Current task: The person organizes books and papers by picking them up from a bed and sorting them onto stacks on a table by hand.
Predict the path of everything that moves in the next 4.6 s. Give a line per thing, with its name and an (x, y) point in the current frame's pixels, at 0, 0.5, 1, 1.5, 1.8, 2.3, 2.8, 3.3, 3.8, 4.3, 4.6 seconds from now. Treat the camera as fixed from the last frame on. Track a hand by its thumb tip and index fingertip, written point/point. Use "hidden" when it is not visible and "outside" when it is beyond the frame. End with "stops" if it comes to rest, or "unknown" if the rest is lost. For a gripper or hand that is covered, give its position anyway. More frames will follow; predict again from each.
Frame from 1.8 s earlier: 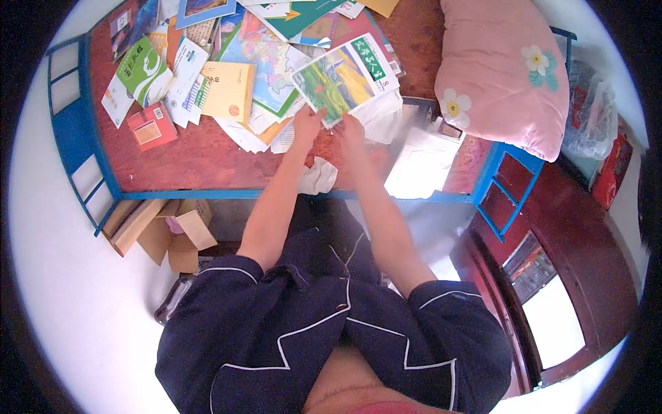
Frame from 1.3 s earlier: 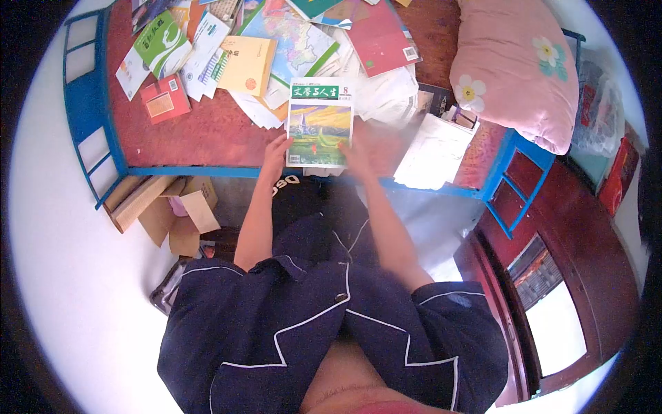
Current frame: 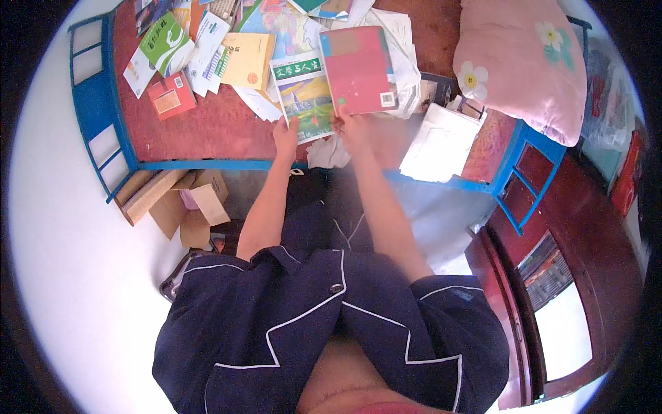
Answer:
magazine with green title and landscape cover: (304, 98) (299, 111) (296, 112) (282, 106) (311, 149) (356, 216) (388, 265) (366, 304) (354, 322) (365, 332) (362, 337)
red and blue Chinese history textbook: (358, 69) (352, 83) (352, 86) (305, 99) (301, 120) (306, 146) (371, 247) (366, 296) (361, 316) (377, 327) (375, 332)
left hand: (296, 118)/(295, 113) (286, 132)/(287, 127) (286, 131)/(286, 125) (295, 137)/(297, 128) (280, 136)/(291, 135) (287, 164)/(291, 156) (353, 241)/(361, 231) (367, 290)/(366, 286) (373, 313)/(368, 308) (387, 323)/(387, 317) (385, 330)/(385, 325)
right hand: (341, 107)/(338, 108) (367, 126)/(385, 118) (360, 110)/(377, 111) (297, 134)/(303, 131) (280, 146)/(285, 141) (333, 175)/(340, 171) (364, 270)/(361, 260) (352, 307)/(349, 300) (347, 320)/(345, 314) (364, 333)/(364, 328) (363, 334)/(363, 330)

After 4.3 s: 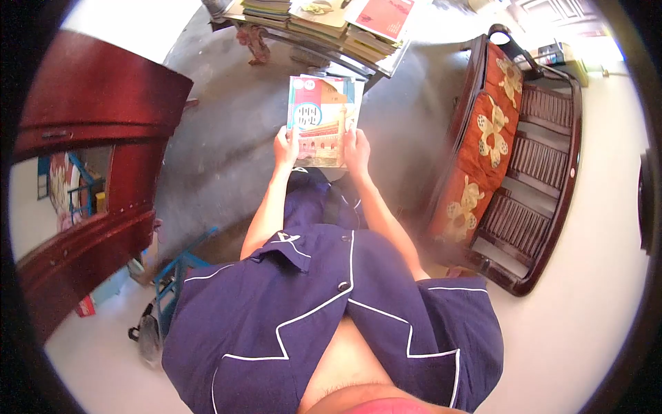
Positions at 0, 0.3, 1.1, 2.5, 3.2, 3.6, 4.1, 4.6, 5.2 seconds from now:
magazine with green title and landscape cover: (358, 99) (376, 65) hidden hidden hidden hidden hidden hidden hidden
red and blue Chinese history textbook: (321, 120) (337, 79) outside (394, 7) (394, 7) (394, 7) hidden hidden hidden
left hand: (296, 127)/(294, 133) (309, 84)/(308, 91) outside/(351, 4) (410, 28)/(419, 23) (380, 198)/(387, 199) (377, 257)/(379, 257) (389, 302)/(387, 301) (380, 334)/(379, 332) (378, 352)/(376, 350)
right hand: (352, 132)/(349, 137) (366, 94)/(362, 99) (407, 13)/(404, 17) (413, 55)/(419, 57) (367, 223)/(367, 223) (361, 266)/(360, 265) (372, 306)/(370, 304) (368, 338)/(367, 335) (366, 358)/(366, 354)

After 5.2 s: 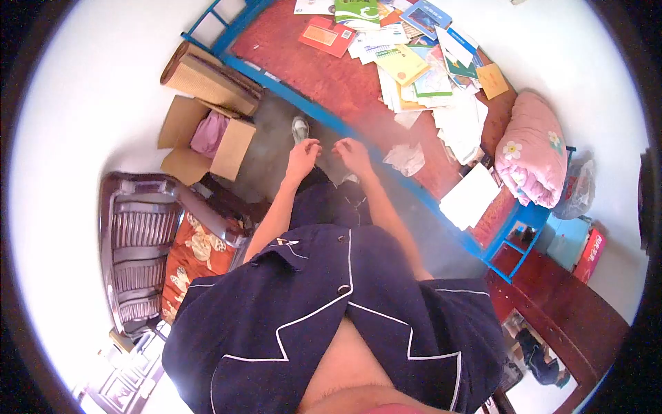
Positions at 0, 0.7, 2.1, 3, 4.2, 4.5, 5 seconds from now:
small red book with white title panel: (327, 36) (327, 36) (326, 36) (366, 73) (380, 263) (358, 284) (330, 333)
left hand: (316, 146)/(317, 143) (301, 63)/(303, 65) (307, 43)/(310, 51) (346, 66)/(344, 66) (393, 255)/(391, 249) (375, 282)/(373, 277) (346, 330)/(347, 326)
right hand: (337, 143)/(337, 145) (319, 74)/(319, 78) (336, 44)/(339, 43) (365, 90)/(370, 96) (363, 278)/(360, 273) (340, 293)/(339, 288) (312, 338)/(312, 335)

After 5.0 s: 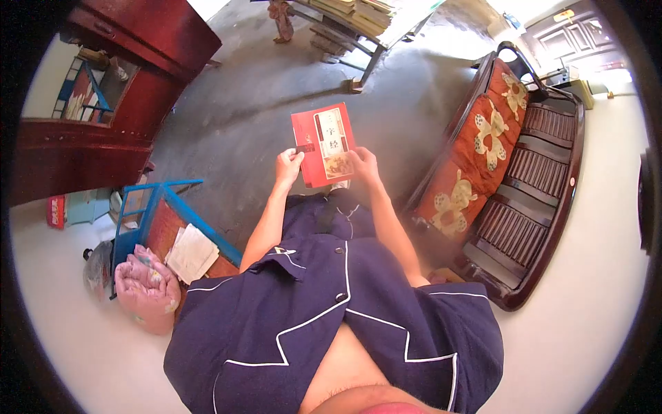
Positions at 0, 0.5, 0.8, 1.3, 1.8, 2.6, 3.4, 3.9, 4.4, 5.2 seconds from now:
small red book with white title panel: (325, 145) (367, 89) (386, 61) (388, 14) outside outside (422, 3) (439, 5) outside outside
left hand: (303, 153)/(302, 152) (343, 88)/(342, 88) (364, 55)/(364, 56) (366, 9)/(365, 9) outside outside outside/(401, 3) outside/(411, 3) outside outside
right hand: (351, 151)/(350, 152) (386, 99)/(385, 102) (403, 75)/(401, 77) (407, 24)/(405, 26) outside/(399, 2) outside/(402, 3) (442, 19)/(441, 19) (459, 18)/(456, 16) outside outside

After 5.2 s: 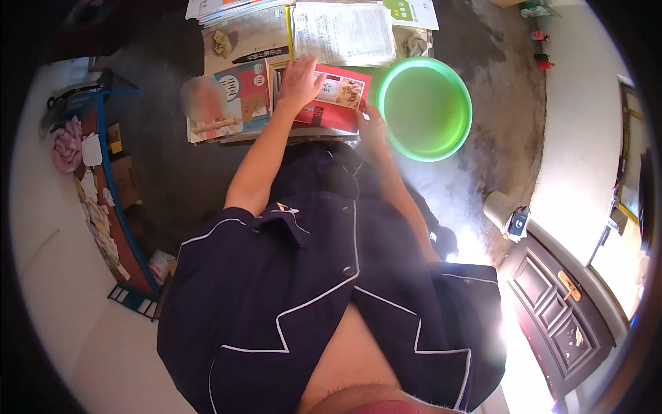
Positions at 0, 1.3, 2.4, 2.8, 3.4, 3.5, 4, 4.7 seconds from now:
small red book with white title panel: (330, 98) (309, 115) hidden hidden hidden hidden hidden hidden
left hand: (324, 73)/(317, 59) (268, 175)/(263, 169) (182, 233)/(183, 229) (142, 227)/(143, 225) (117, 241)/(119, 239) (114, 241)/(116, 239) (105, 239)/(107, 236) (102, 250)/(104, 247)
right hand: (356, 112)/(362, 102) (284, 162)/(283, 156) (174, 220)/(175, 216) (129, 222)/(130, 219) (118, 228)/(120, 225) (110, 232)/(113, 229) (102, 229)/(104, 228) (100, 240)/(102, 239)

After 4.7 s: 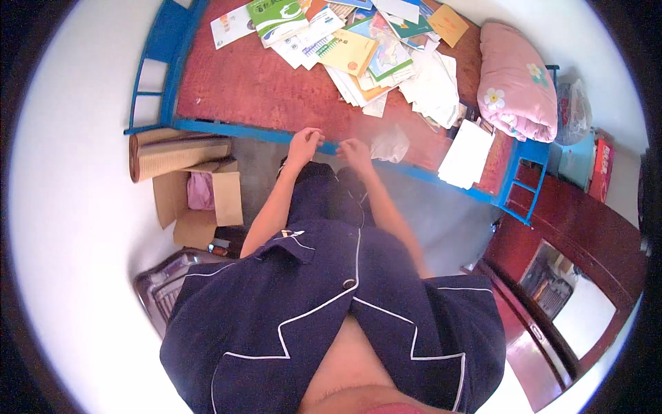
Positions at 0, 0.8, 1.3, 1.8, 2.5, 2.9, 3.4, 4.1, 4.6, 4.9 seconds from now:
yellow paperback book: (348, 52) (348, 52) (349, 53) (354, 68) (367, 160) (360, 245) (328, 311) (356, 348) (368, 365) (372, 377)
left hand: (318, 134)/(321, 133) (343, 75)/(344, 78) (348, 72)/(349, 77) (339, 82)/(341, 83) (344, 145)/(346, 145) (349, 225)/(351, 222) (331, 297)/(332, 293) (367, 339)/(366, 336) (379, 356)/(378, 355) (381, 372)/(381, 370)
right hand: (342, 143)/(340, 145) (359, 88)/(357, 88) (358, 75)/(361, 80) (357, 91)/(355, 96) (357, 199)/(355, 199) (340, 265)/(338, 266) (306, 316)/(303, 315) (338, 351)/(337, 348) (354, 367)/(353, 367) (358, 375)/(357, 375)

